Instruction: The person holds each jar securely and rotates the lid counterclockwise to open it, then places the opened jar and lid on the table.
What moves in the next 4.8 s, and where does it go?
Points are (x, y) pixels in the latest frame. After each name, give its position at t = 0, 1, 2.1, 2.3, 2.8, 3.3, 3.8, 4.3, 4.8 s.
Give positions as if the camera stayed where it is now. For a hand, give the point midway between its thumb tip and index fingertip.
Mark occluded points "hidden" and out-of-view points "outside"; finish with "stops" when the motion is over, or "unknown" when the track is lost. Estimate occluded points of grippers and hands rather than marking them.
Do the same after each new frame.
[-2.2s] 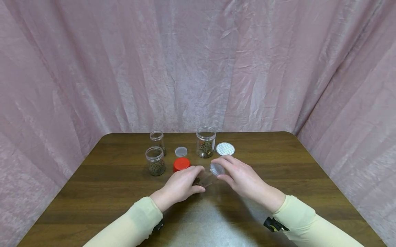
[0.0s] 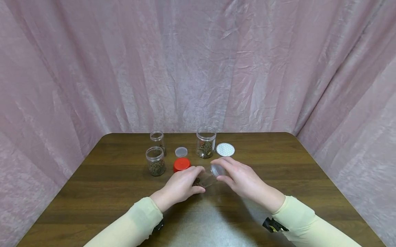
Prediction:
small translucent plastic lid: (218, 171) (218, 170) (219, 172) (219, 171) (218, 169) (218, 171) (219, 172) (219, 172) (230, 167)
right hand: (212, 169) (211, 168) (213, 172) (213, 172) (211, 167) (211, 170) (212, 172) (214, 172) (223, 167)

